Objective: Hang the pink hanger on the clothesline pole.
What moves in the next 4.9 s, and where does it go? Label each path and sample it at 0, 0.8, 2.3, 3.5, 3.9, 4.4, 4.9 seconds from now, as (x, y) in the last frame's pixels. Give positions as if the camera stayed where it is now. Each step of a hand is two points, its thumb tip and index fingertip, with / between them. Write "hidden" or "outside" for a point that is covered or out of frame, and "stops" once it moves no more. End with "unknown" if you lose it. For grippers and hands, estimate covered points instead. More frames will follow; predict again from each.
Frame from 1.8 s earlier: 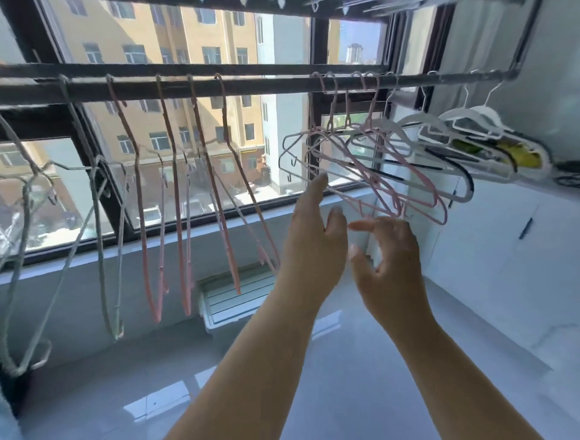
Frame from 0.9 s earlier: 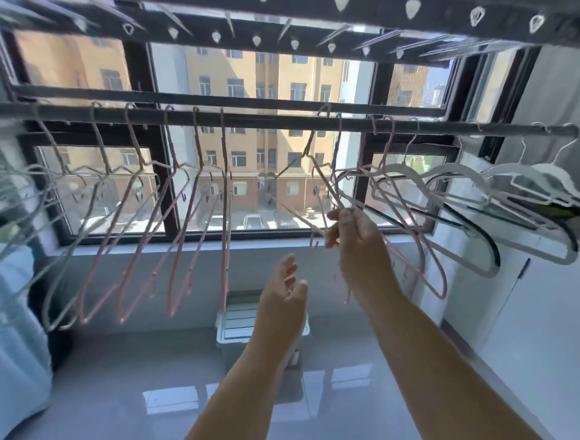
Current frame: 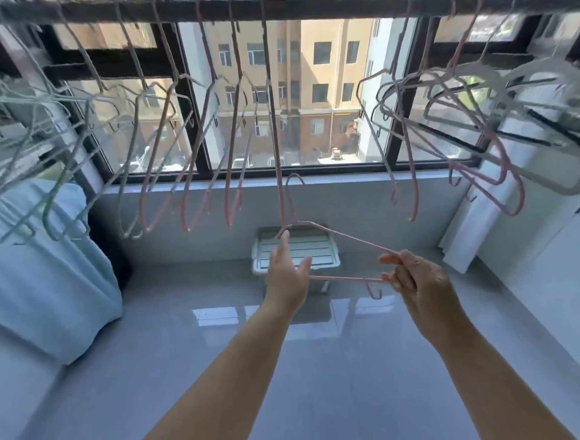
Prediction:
pink wire hanger: (326, 254) (312, 238) (319, 120) (314, 149) stops
pink wire hanger: (391, 145) (391, 145) (391, 145) (351, 136) (348, 136) (355, 147) (355, 147)
pink wire hanger: (444, 127) (444, 127) (444, 127) (444, 127) (444, 127) (439, 124) (405, 103)
left hand: (308, 257)/(286, 230) (306, 261)/(305, 265) (336, 159)/(328, 142) (379, 161)/(379, 134) (388, 161)/(363, 126) (468, 172)/(451, 145) (443, 191)/(412, 165)
right hand: (402, 250)/(378, 262) (340, 332)/(347, 308) (330, 156)/(316, 147) (388, 183)/(378, 154) (394, 187)/(386, 157) (460, 159)/(448, 147) (458, 89)/(439, 93)

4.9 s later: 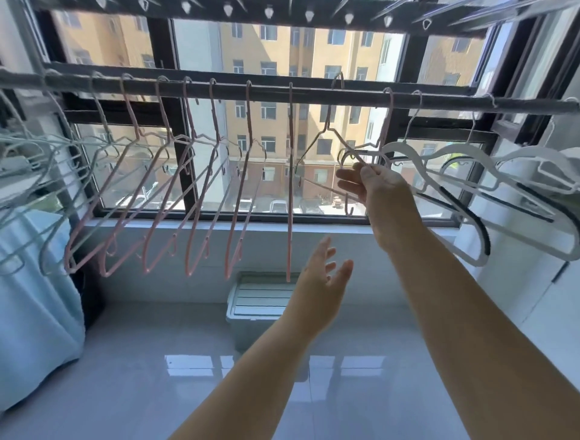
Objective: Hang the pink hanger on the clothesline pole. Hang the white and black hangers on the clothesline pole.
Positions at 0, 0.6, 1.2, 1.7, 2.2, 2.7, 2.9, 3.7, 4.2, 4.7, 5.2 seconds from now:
pink wire hanger: (335, 172) (319, 287) (320, 357) (306, 314) (315, 266) (331, 200) (330, 193) (326, 209) stops
pink wire hanger: (390, 195) (390, 195) (390, 195) (390, 195) (390, 195) (390, 195) (390, 195) (384, 193) (360, 190) (362, 211) (362, 211)
white and black hanger: (426, 200) (426, 200) (426, 200) (426, 200) (426, 200) (426, 200) (426, 200) (426, 200) (426, 200) (423, 192) (427, 187)
left hand: (352, 258)/(332, 229) (306, 303)/(289, 277) (263, 343)/(268, 354) (293, 354)/(305, 346) (335, 285)/(338, 271) (345, 181)/(359, 170) (339, 175)/(350, 168) (409, 205)/(402, 194) (382, 210)/(388, 204) (457, 208)/(440, 189) (442, 211)/(442, 207)
right hand: (363, 168)/(345, 170) (375, 293)/(361, 297) (426, 355)/(419, 346) (351, 430)/(340, 395) (348, 379)/(329, 375) (349, 252)/(335, 246) (342, 233)/(331, 222) (404, 238)/(390, 231) (380, 233)/(362, 236) (477, 235)/(477, 217) (447, 246)/(435, 215)

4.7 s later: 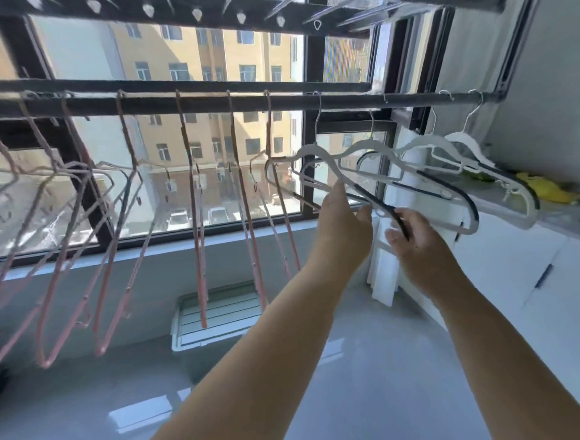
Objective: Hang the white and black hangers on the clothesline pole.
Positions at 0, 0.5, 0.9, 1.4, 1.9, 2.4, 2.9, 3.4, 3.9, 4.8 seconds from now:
white and black hanger: (335, 192) (321, 189) (343, 201) stops
white and black hanger: (403, 186) (403, 186) (394, 182) (368, 181) (390, 261) (385, 281) (394, 241) (416, 167) (385, 175) (402, 189)
white and black hanger: (462, 180) (462, 180) (462, 180) (462, 180) (462, 180) (462, 180) (462, 180) (462, 180) (462, 180) (438, 167)
left hand: (365, 205)/(349, 188) (355, 208)/(355, 204) (394, 195)/(373, 160) (429, 227)/(398, 197) (351, 256)/(327, 238) (362, 284)/(368, 290) (400, 241)/(396, 233) (443, 170)/(426, 154) (421, 192)/(398, 161) (472, 227)/(459, 198)
right hand: (387, 227)/(384, 209) (364, 242)/(349, 213) (440, 207)/(431, 206) (421, 165)/(406, 168) (462, 234)/(461, 238) (453, 285)/(440, 265) (426, 316)/(412, 290) (454, 221)/(442, 205) (432, 235)/(414, 223) (476, 187)/(462, 192)

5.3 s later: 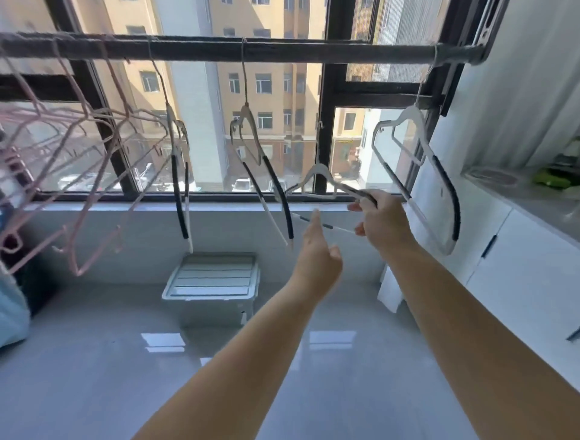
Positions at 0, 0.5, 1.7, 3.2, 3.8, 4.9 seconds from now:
white and black hanger: (263, 172) (263, 172) (263, 172) (257, 162) (341, 149) (337, 155)
white and black hanger: (326, 200) (309, 286) (379, 145) (402, 173) stops
left hand: (330, 245)/(315, 209) (260, 262)/(259, 272) (441, 146)/(427, 156) (282, 185)/(279, 172) (373, 174)/(376, 166) (372, 187)/(373, 188)
right hand: (363, 196)/(352, 195) (395, 284)/(386, 281) (459, 208)/(442, 179) (272, 213)/(265, 192) (363, 198)/(349, 169) (371, 206)/(350, 186)

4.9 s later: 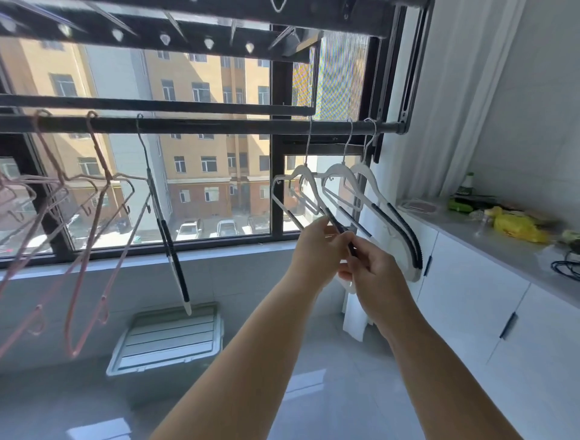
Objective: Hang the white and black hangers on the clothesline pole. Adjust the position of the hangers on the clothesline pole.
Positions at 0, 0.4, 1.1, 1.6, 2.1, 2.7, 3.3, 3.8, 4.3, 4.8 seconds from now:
white and black hanger: (169, 243) (169, 243) (148, 229) (245, 216) (261, 219) (285, 218) (291, 223) (292, 220) (298, 221) (298, 225)
white and black hanger: (313, 209) (325, 219) (325, 219) (325, 219) (325, 219) (325, 219) (325, 216) (330, 209) (327, 210) (335, 219)
left hand: (347, 234)/(349, 235) (236, 216)/(209, 173) (178, 262)/(173, 240) (268, 249)/(263, 227) (288, 253)/(292, 253) (314, 249)/(316, 238) (318, 251)/(319, 239) (319, 250)/(314, 233) (325, 251)/(317, 234) (318, 251)/(304, 231)
right hand: (350, 250)/(331, 235) (331, 256)/(332, 231) (176, 292)/(158, 276) (255, 279)/(242, 256) (280, 278)/(266, 258) (310, 270)/(303, 247) (352, 229)/(345, 227) (358, 226)/(350, 231) (348, 229)/(344, 231) (329, 221)/(342, 199)

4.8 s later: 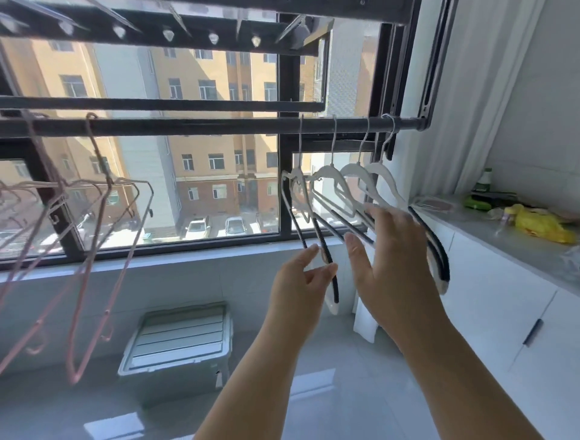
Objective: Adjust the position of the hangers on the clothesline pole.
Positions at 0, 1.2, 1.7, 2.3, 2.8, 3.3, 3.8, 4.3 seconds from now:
pink wire hanger: (41, 268) (41, 268) (41, 268) (41, 268) (41, 268) (47, 259) (144, 241) (198, 246)
pink wire hanger: (104, 270) (163, 231) (240, 233) (265, 242) (258, 248) stops
white and black hanger: (311, 231) (323, 228) stops
left hand: (334, 262)/(318, 239) (172, 331)/(170, 271) (269, 312)/(275, 253) (271, 355)/(250, 288) outside outside/(10, 368) (118, 352)/(148, 327) (186, 347)/(212, 332)
right hand: (347, 231)/(361, 205) (157, 287)/(134, 276) (260, 274)/(239, 261) (287, 284)/(267, 280) (163, 349)/(185, 292) outside (134, 299)/(117, 278) (200, 292)/(177, 288)

